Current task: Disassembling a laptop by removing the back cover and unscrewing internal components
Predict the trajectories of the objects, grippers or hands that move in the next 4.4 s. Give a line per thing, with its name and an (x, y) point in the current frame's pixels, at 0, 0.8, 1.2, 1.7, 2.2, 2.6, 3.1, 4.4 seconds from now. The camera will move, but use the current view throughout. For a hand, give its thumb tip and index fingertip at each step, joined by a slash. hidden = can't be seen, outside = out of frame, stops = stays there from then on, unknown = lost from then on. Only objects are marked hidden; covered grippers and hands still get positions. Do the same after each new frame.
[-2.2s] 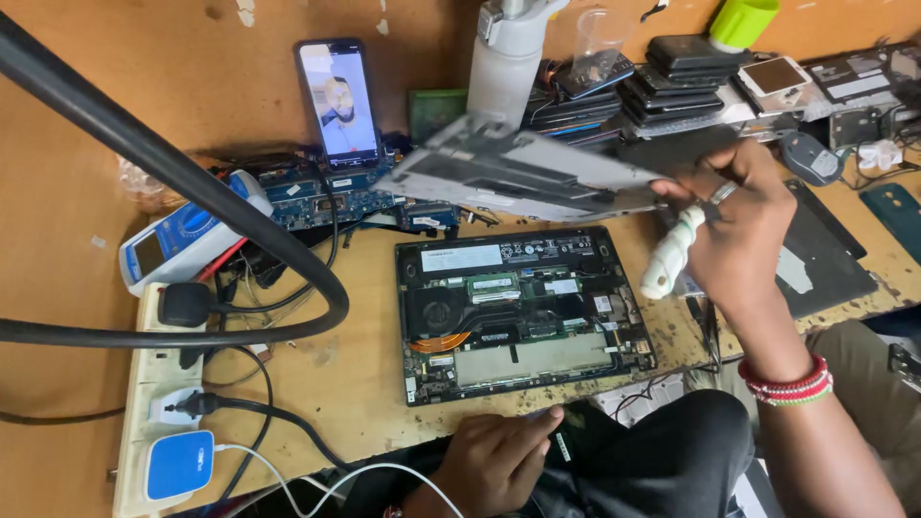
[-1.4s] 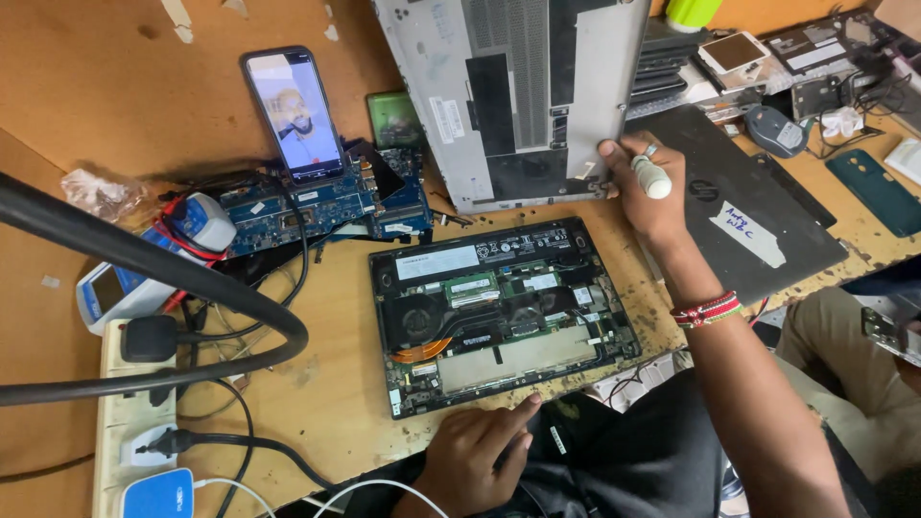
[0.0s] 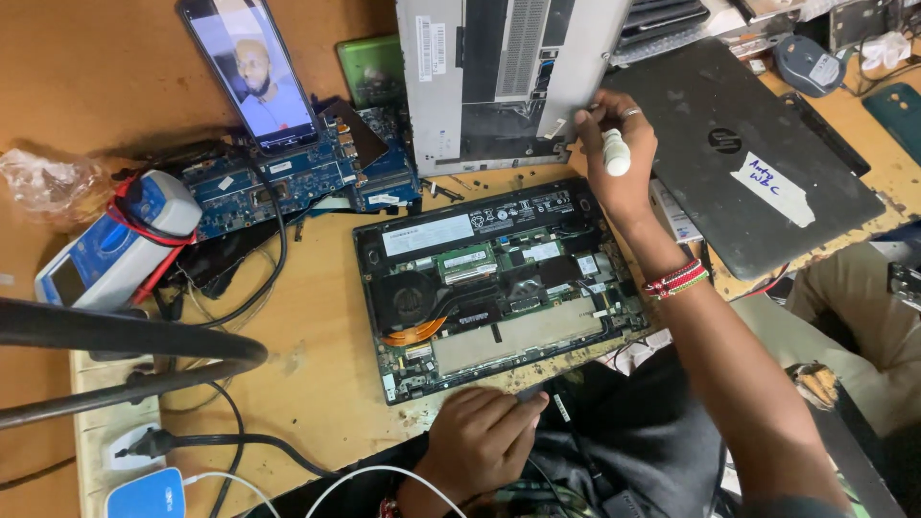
grey laptop back cover: (507, 65) (500, 95) stops
white-handled screwdriver: (614, 148) (677, 367) (643, 364) (654, 360) (650, 362) stops
left hand: (542, 414)/(549, 401) (528, 385)/(536, 367) (526, 361)/(523, 330) (534, 353)/(525, 333) stops
right hand: (582, 113)/(589, 103) (679, 307)/(664, 302) (642, 318)/(637, 300) (658, 318)/(658, 322) (656, 320)/(659, 328) stops

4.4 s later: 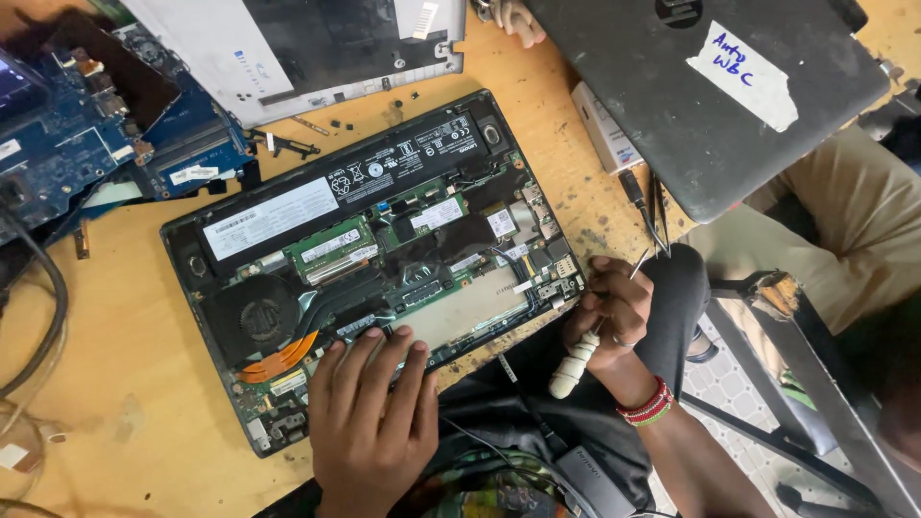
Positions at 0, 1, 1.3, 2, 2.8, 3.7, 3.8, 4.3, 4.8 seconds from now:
white-handled screwdriver: (586, 350) (585, 346) (584, 346) (618, 377) outside (568, 100) (555, 135) (480, 141) (481, 140)
left hand: (433, 373)/(425, 349) (434, 370)/(426, 346) (433, 369)/(425, 346) (427, 378)/(421, 352) (423, 392)/(417, 366) stops
right hand: (594, 301)/(599, 308) (596, 297)/(600, 305) (593, 295)/(599, 303) (606, 307)/(618, 301) (494, 482)/(558, 483) (514, 148)/(538, 130) (490, 143)/(515, 137) (457, 147)/(521, 48) (460, 149)/(505, 63)

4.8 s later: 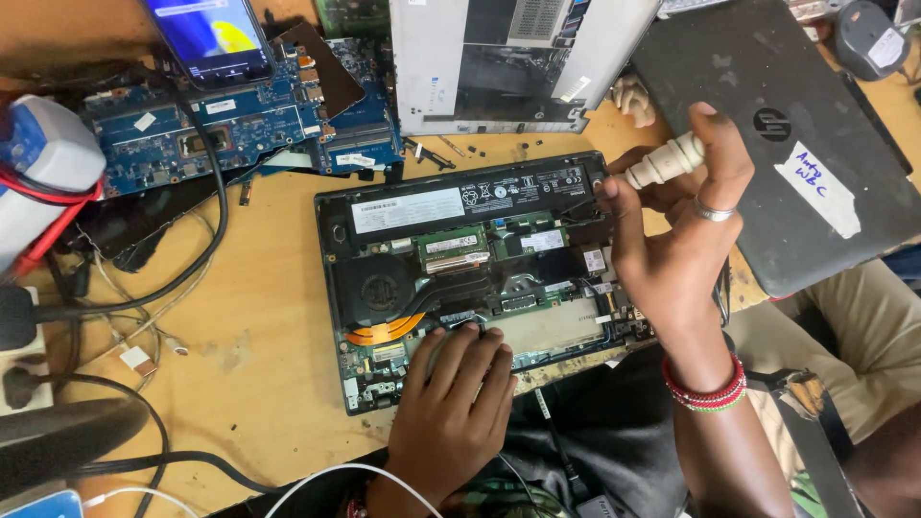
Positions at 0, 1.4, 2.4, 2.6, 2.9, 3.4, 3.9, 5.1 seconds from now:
white-handled screwdriver: (648, 170) (612, 160) (613, 163) (623, 167) (629, 150) (619, 144) (632, 147) (628, 135)
left hand: (516, 376)/(510, 353) (503, 377)/(497, 359) (504, 382)/(496, 364) (503, 382)/(496, 367) (503, 383)/(497, 366) (506, 383)/(500, 365) stops
right hand: (618, 175)/(697, 117) (632, 144)/(628, 120) (664, 146)/(657, 111) (650, 147)/(661, 122) (681, 145)/(681, 101) (626, 156)/(642, 98) (578, 180)/(586, 171) (568, 200)/(568, 181)

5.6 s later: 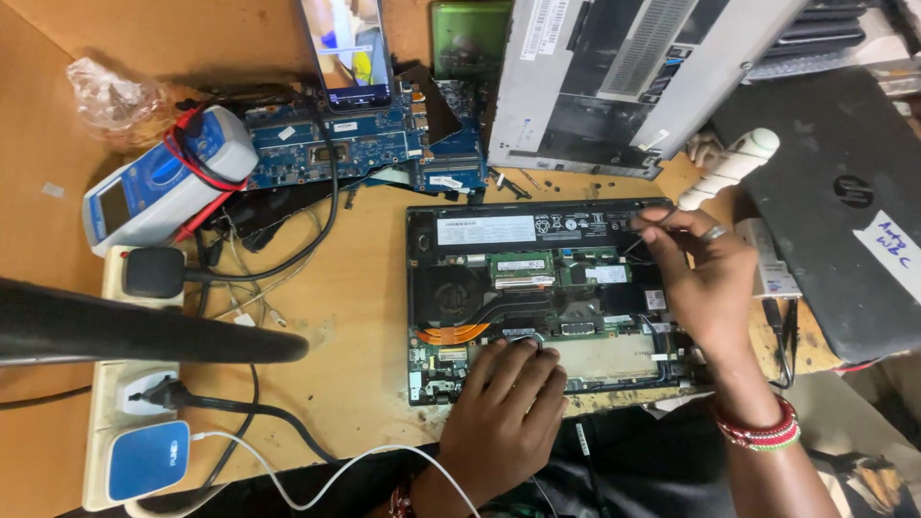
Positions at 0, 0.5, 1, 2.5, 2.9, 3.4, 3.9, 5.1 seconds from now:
white-handled screwdriver: (714, 180) (726, 179) (760, 186) (326, 57) (390, 96) (466, 143) (474, 201) (446, 220)
left hand: (568, 392)/(563, 373) (580, 398)/(576, 373) (577, 392)/(573, 362) (512, 413)/(527, 390) (512, 411)/(524, 393) (514, 402)/(525, 385) (536, 392)/(532, 375) (518, 415)/(512, 421)
right hand: (646, 230)/(644, 219) (663, 226)/(652, 216) (662, 239)/(660, 225) (335, 87)/(378, 108) (407, 108)/(408, 122) (436, 193)/(461, 157) (442, 216)/(467, 167) (424, 233)/(437, 192)

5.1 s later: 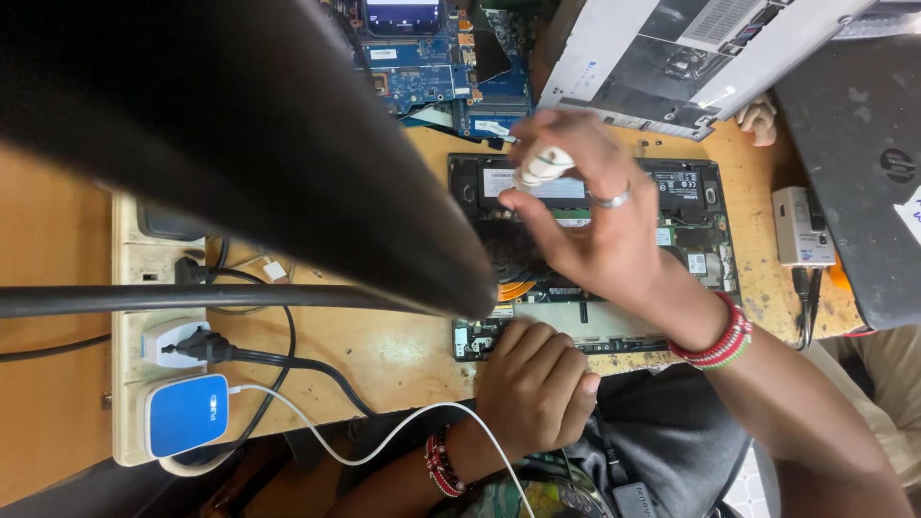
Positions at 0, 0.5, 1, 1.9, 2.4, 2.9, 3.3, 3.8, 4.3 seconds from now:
white-handled screwdriver: (538, 171) (548, 155) (555, 152) (526, 183) (564, 117) (544, 129) (527, 158) (533, 139) (529, 132)
left hand: (596, 379)/(572, 383) (604, 371)/(581, 380) (611, 369)/(587, 380) (610, 362)/(586, 374) (615, 366)/(589, 374) (615, 366)/(589, 374) (615, 369)/(589, 374) (616, 371)/(591, 375) (616, 371)/(600, 374)
right hand: (506, 184)/(538, 137) (537, 149)/(534, 101) (532, 141)/(529, 104) (514, 148)/(552, 152) (569, 159)/(525, 103) (497, 168)/(494, 164) (484, 201)/(490, 176) (490, 188)/(492, 171) (501, 182)/(488, 180)

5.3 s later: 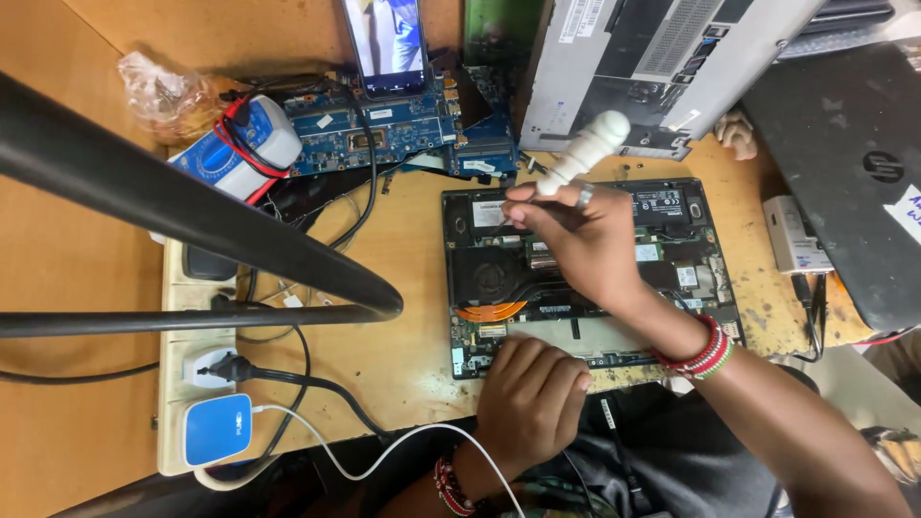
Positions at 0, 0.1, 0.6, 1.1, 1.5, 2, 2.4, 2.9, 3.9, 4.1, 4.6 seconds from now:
white-handled screwdriver: (568, 165) (591, 169) (720, 291) (705, 313) (725, 310) (876, 336) (790, 280) (775, 248) (666, 304) (678, 304) (648, 240)
black laptop battery with white label: (640, 204) (640, 204) (640, 204) (640, 204) (640, 204) (640, 204) (640, 204) (640, 204) (585, 200) (583, 201) (576, 205)
left hand: (585, 376)/(581, 378) (581, 374)/(584, 360) (549, 372)/(543, 315) (567, 366)/(579, 356) (591, 373)/(592, 365) (590, 374)/(594, 362) (591, 370)/(589, 367) (591, 371)/(586, 369) (596, 366)/(590, 366) (597, 365)/(590, 368) (596, 370)/(588, 357)
right hand: (514, 213)/(513, 198) (528, 221)/(527, 203) (626, 339)/(619, 321) (620, 353)/(609, 341) (644, 355)/(630, 340) (771, 279)/(797, 275) (713, 247)/(731, 243) (703, 234)/(718, 233) (668, 270)/(664, 257) (693, 263)/(667, 256) (626, 230)/(619, 184)

